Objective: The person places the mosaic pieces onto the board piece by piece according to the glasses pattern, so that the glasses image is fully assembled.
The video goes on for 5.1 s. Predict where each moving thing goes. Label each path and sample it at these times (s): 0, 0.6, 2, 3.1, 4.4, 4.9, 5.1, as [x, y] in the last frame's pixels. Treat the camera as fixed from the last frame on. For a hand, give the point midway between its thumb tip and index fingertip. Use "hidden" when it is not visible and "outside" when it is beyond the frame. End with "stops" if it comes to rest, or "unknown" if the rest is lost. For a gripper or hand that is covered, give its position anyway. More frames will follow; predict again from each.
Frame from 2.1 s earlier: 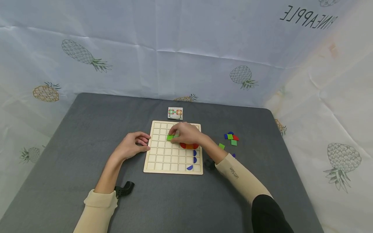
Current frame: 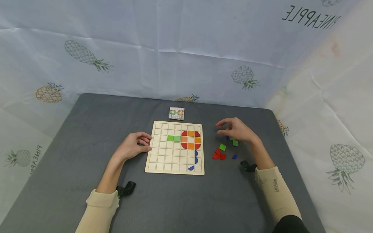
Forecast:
red quarter-circle tile: hidden [236, 138] [233, 134] [178, 127] [171, 132] stops
right hand: [218, 131] [237, 137] [233, 136] [177, 129] [172, 132] [183, 132] [192, 134]

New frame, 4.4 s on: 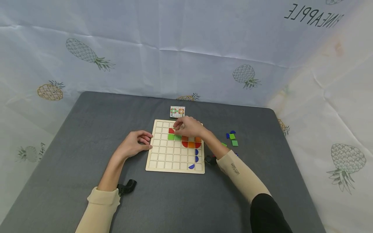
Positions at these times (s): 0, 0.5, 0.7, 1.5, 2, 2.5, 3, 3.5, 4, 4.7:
green square tile: [224, 144] [224, 144] [224, 144] [224, 144] [223, 146] [219, 139] [199, 132] [180, 128] [167, 130] [164, 131]
right hand: [173, 131] [184, 131] [193, 132] [222, 147] [224, 148] [219, 143] [200, 134] [179, 130] [165, 131] [163, 131]

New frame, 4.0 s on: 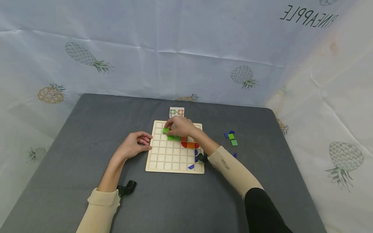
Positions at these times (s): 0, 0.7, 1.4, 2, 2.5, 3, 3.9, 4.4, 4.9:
right hand: [164, 132] [162, 133] [163, 132] [169, 130] [191, 129] [216, 136] [219, 150] stops

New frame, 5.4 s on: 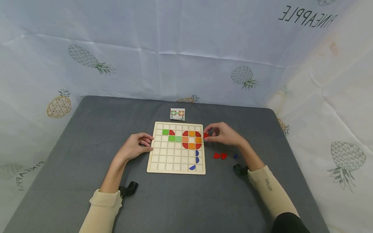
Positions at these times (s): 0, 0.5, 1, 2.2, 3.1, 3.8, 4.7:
red quarter-circle tile: [206, 136] [184, 129] [169, 129] [158, 132] stops
right hand: [204, 138] [183, 131] [167, 131] [155, 131] [173, 127] [201, 140] [233, 147]

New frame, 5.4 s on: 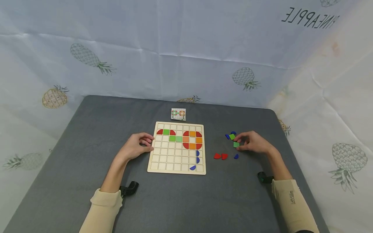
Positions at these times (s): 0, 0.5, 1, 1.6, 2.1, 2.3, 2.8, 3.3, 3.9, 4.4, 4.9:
green square tile: [237, 144] [220, 139] [192, 132] [163, 135] [157, 137] stops
right hand: [237, 146] [220, 142] [191, 135] [161, 137] [155, 140] [156, 140] [166, 136] [190, 136] [212, 153] [217, 159] [217, 159]

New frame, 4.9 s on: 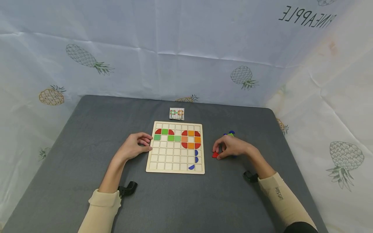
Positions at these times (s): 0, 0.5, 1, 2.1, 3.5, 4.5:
red quarter-circle tile: [215, 155] [211, 150] [194, 139] [161, 141] [157, 144] [157, 144]
right hand: [217, 157] [212, 153] [195, 142] [158, 141] [159, 145] [200, 150]

